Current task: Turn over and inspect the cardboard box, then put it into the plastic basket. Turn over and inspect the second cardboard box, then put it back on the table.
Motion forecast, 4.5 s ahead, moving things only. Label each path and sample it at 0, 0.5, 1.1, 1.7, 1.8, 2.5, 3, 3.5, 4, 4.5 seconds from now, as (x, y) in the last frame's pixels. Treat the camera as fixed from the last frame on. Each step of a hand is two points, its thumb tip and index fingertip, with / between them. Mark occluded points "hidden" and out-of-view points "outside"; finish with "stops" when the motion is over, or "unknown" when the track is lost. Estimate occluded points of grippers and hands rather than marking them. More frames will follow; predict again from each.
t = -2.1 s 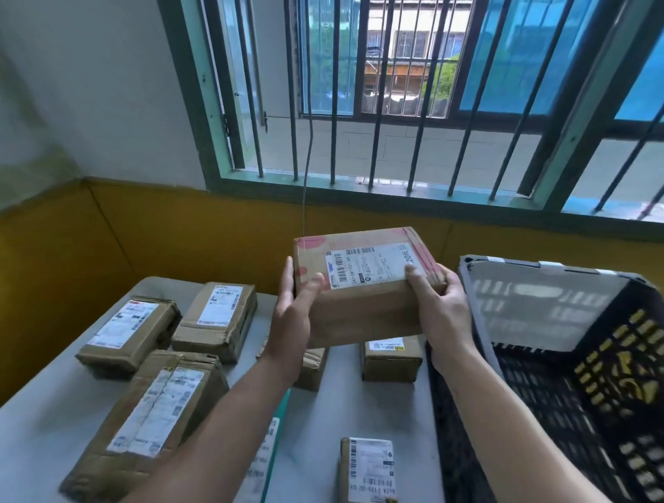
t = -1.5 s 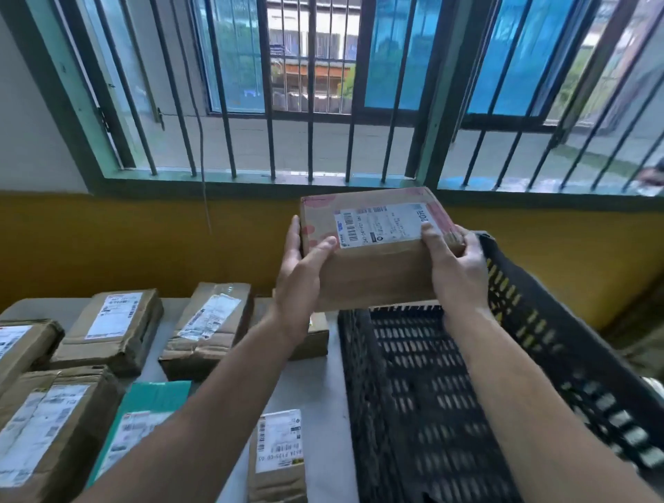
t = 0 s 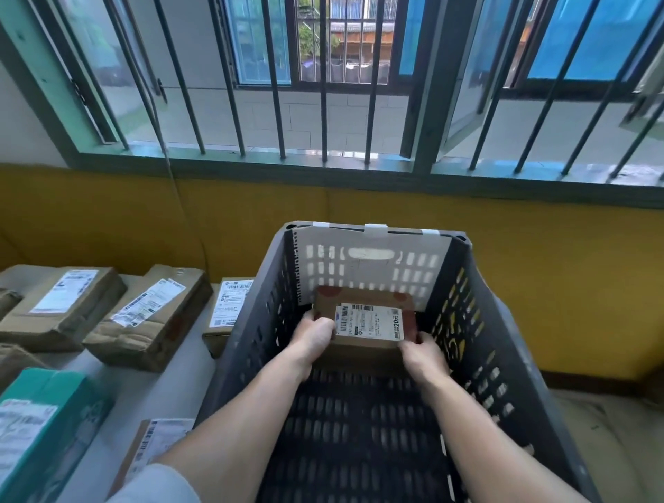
small cardboard box with yellow-marked label and 9 sticker: (228, 314) (228, 314) (228, 314) (222, 309) (228, 309) (194, 301) (152, 280) (118, 272) (98, 288) (112, 305)
left hand: (332, 332)/(333, 315) (329, 282)/(332, 271) (181, 248)/(191, 241) (196, 310)/(200, 305) (204, 319)/(208, 317) (171, 293)/(172, 295) (117, 282)/(140, 277) (77, 282)/(108, 269) (59, 280)/(100, 273) (81, 267)/(116, 266)
right hand: (397, 336)/(404, 333) (368, 277)/(368, 263) (197, 237)/(211, 225) (231, 322)/(262, 317) (234, 324)/(270, 320) (216, 310)/(226, 312) (142, 288)/(190, 279) (122, 280)/(148, 270) (88, 284)/(140, 270) (108, 276)/(155, 269)

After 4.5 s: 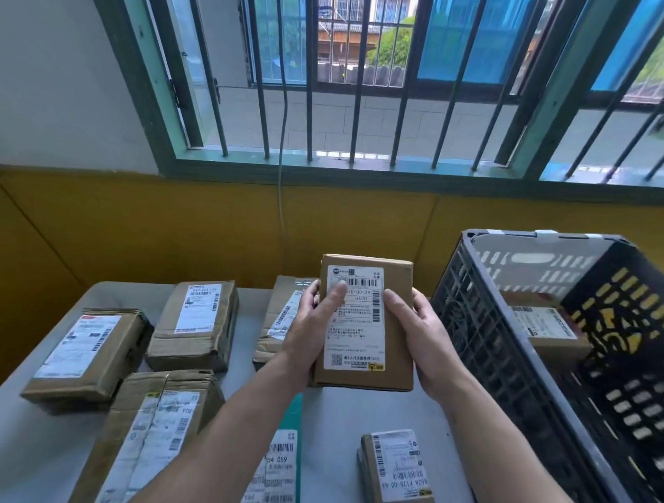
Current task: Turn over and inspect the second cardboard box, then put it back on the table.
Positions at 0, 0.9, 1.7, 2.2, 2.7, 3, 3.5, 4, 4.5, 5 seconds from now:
small cardboard box with yellow-marked label and 9 sticker: (365, 322) (360, 321) (361, 300) (364, 298) (362, 301) (361, 301) (363, 301) (363, 300) (363, 307) (367, 321)
left hand: (350, 285)/(336, 281) (324, 268)/(347, 274) (337, 278)/(323, 259) (332, 269)/(337, 270) (327, 266)/(351, 280) (334, 267)/(342, 273) (342, 280)/(341, 271) (340, 269)/(333, 273) (335, 272)/(335, 276) (337, 261)/(343, 280)
right hand: (384, 294)/(387, 283) (388, 280)/(379, 268) (384, 284)/(384, 268) (385, 284)/(392, 262) (397, 280)/(395, 259) (401, 269)/(388, 262) (392, 288)/(391, 270) (385, 290)/(389, 270) (388, 281)/(390, 269) (388, 279)/(389, 268)

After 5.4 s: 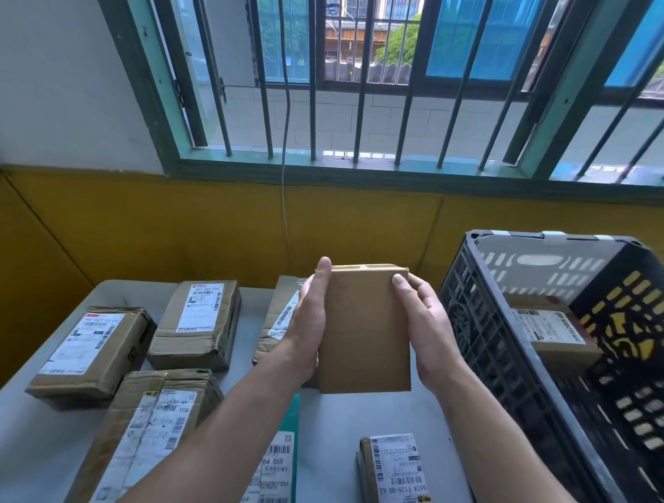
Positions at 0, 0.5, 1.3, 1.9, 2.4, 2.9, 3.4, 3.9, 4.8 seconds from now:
small cardboard box with yellow-marked label and 9 sticker: (364, 328) (362, 317) (370, 310) (349, 309) (347, 301) (352, 296) (358, 306) (357, 316) (356, 314)
left hand: (325, 260)/(342, 278) (343, 279)/(333, 262) (329, 264)/(330, 260) (340, 276)/(302, 266) (336, 277)/(315, 259) (340, 278)/(321, 257) (343, 280)/(329, 259) (342, 277)/(330, 265) (333, 268)/(330, 266)
right hand: (397, 276)/(394, 270) (397, 287)/(397, 265) (390, 283)/(405, 278) (383, 279)/(368, 284) (368, 283)/(362, 281) (370, 293)/(367, 283) (371, 282)/(375, 279) (373, 287)/(377, 275) (378, 275)/(381, 269)

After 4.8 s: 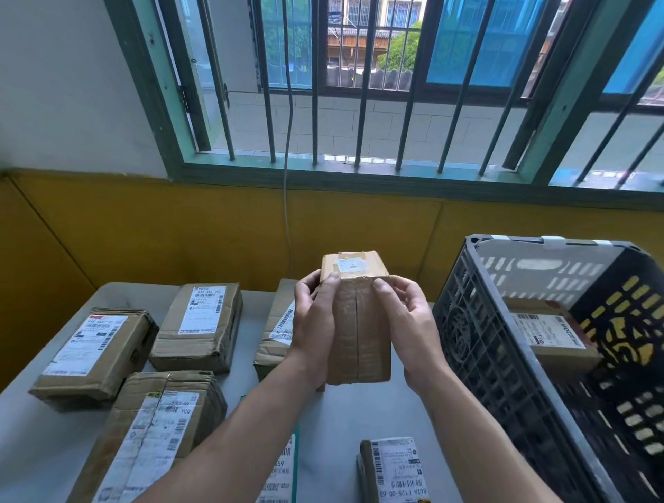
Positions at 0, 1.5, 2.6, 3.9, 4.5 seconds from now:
left hand: (335, 271)/(331, 269) (345, 279)/(333, 263) (349, 294)/(340, 271) (356, 290)/(337, 273) (345, 275)/(333, 270)

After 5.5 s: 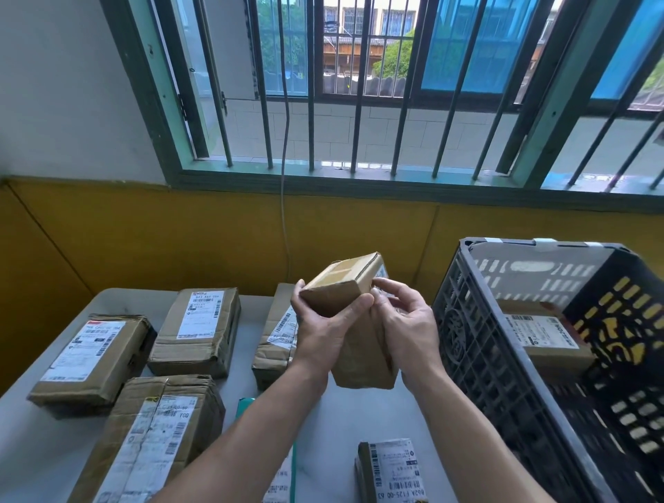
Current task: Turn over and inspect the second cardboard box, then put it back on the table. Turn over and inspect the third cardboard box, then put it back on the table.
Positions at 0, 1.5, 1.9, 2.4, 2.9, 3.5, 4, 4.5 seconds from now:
small cardboard box with yellow-marked label and 9 sticker: (355, 318) (383, 313) (387, 312) (385, 313) stops
worn cardboard box with slanted label: (280, 332) (280, 332) (280, 332) (280, 332) (280, 332) (299, 333) (308, 316) (337, 300)
left hand: (375, 297)/(309, 275) (348, 293)/(349, 298) (363, 320)/(356, 310) (370, 336)/(370, 323) (368, 329)/(363, 316) (279, 317)/(260, 313) (285, 307)/(291, 296) (306, 291)/(305, 287)
right hand: (370, 286)/(370, 279) (409, 305)/(412, 294) (404, 315)/(409, 306) (401, 323)/(405, 318) (406, 320)/(406, 311) (313, 341)/(319, 338) (331, 314)/(326, 308) (365, 310)/(365, 294)

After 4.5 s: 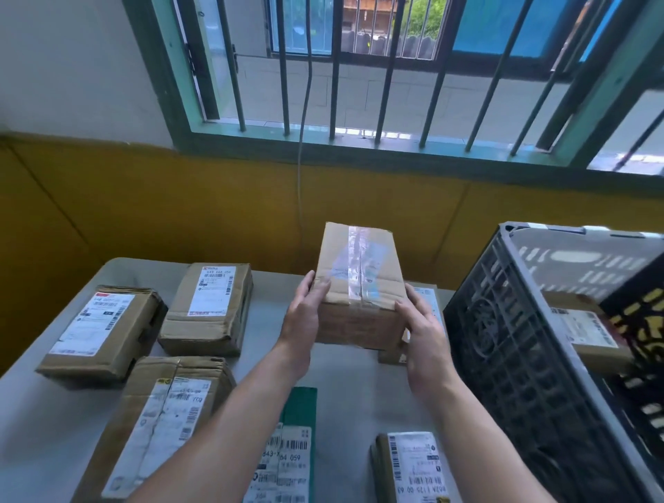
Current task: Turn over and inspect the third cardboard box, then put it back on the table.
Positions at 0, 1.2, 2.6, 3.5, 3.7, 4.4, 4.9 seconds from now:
worn cardboard box with slanted label: (360, 284) (368, 289) (373, 311) (363, 290) (362, 291) (360, 280) (361, 281)
left hand: (331, 276)/(327, 270) (353, 278)/(336, 274) (363, 276)/(341, 252) (327, 252)/(334, 246) (321, 249)/(329, 248) (319, 257)/(317, 240) (323, 259)/(319, 240)
right hand: (394, 299)/(394, 281) (389, 299)/(397, 279) (402, 280)/(410, 263) (387, 273)/(394, 255) (402, 259)/(396, 253) (415, 274)/(389, 262) (396, 271)/(391, 258)

